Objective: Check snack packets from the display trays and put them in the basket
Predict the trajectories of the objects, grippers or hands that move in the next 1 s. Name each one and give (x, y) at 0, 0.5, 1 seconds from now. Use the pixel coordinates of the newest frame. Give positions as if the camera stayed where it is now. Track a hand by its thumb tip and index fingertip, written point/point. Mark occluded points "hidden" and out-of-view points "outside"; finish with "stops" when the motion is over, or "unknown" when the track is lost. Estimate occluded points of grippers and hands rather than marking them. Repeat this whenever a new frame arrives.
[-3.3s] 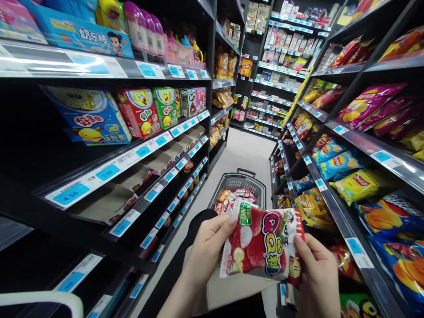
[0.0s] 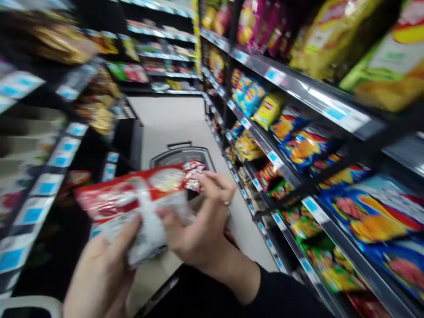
red QQ candy packet: (140, 203) (226, 238) outside
right hand: (167, 209)/(200, 174) (232, 298)/(246, 239) outside/(273, 310)

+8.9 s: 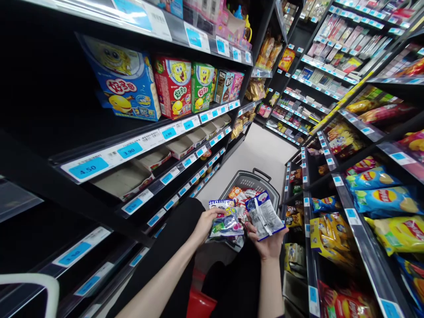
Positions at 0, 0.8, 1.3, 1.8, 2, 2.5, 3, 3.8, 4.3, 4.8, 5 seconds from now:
purple QQ candy packet: (264, 216) (236, 215) (238, 220) (237, 222) (234, 220) (254, 210) (236, 220) (239, 221) (239, 222) (244, 208) hidden
purple QQ candy packet: (225, 219) (224, 236) (225, 243) (225, 245) (224, 243) (226, 231) (227, 244) (228, 246) (229, 246) (224, 223) (228, 221)
left hand: (222, 208)/(224, 207) (225, 214)/(226, 214) (228, 216)/(229, 215) (226, 214)/(227, 213) (225, 213)/(226, 211) (225, 210)/(227, 217) (229, 215)/(230, 213) unknown
right hand: (285, 224)/(259, 210) (244, 223)/(247, 210) (250, 220)/(249, 223) (250, 218)/(249, 218) (250, 222)/(247, 220) (262, 215)/(260, 215) (249, 215)/(246, 215) (251, 216)/(248, 215) (251, 217)/(249, 216) (248, 209)/(248, 208) (242, 211)/(241, 211)

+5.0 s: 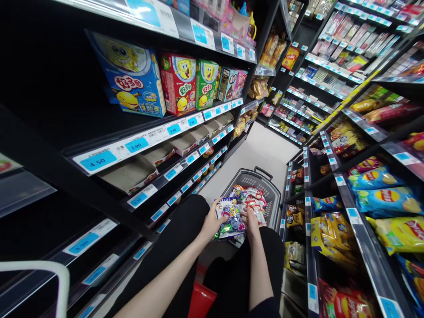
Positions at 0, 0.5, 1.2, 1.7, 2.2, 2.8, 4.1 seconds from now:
purple QQ candy packet: (229, 217) (230, 211) (230, 204) (238, 213) (238, 214) (236, 216) (247, 214)
purple QQ candy packet: hidden hidden (227, 224) (228, 232) hidden hidden (228, 242)
left hand: (229, 213)/(224, 200) (224, 208)/(224, 200) (221, 201)/(224, 200) (231, 217)/(233, 201) (228, 208)/(228, 209) (228, 211)/(227, 207) (234, 216)/(234, 213)

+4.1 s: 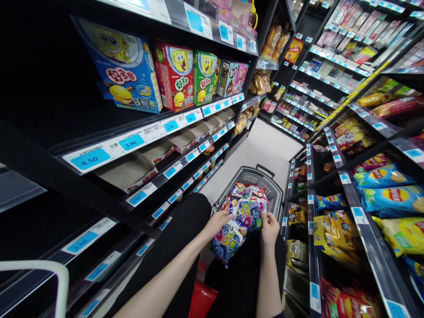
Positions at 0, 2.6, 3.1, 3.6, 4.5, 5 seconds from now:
purple QQ candy packet: (228, 241) (225, 230) (233, 219) (240, 229) (242, 220) (244, 220)
left hand: (234, 215)/(235, 212) (223, 206)/(225, 207) (232, 208)/(235, 210) (239, 228)/(240, 214) (235, 213)/(231, 198) (234, 214)/(237, 202)

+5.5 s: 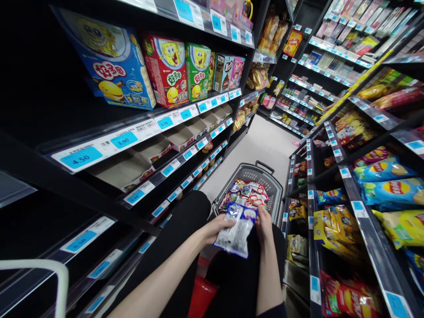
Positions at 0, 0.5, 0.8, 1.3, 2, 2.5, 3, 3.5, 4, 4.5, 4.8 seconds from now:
purple QQ candy packet: (237, 230) (227, 198) (232, 203) (233, 209) (232, 211) (240, 211) (238, 212) stops
left hand: (238, 224)/(241, 216) (227, 205)/(220, 193) (227, 207)/(226, 200) (231, 212)/(228, 195) (227, 205)/(227, 202) (227, 204)/(231, 203) unknown
right hand: (258, 204)/(253, 204) (234, 210)/(248, 193) (246, 211)/(255, 195) (248, 210)/(248, 206) (246, 208)/(246, 211) (257, 206)/(253, 207) (256, 207)/(254, 213) (256, 207)/(253, 212) (257, 207)/(255, 208) (257, 207)/(256, 208) (256, 209)/(253, 211)

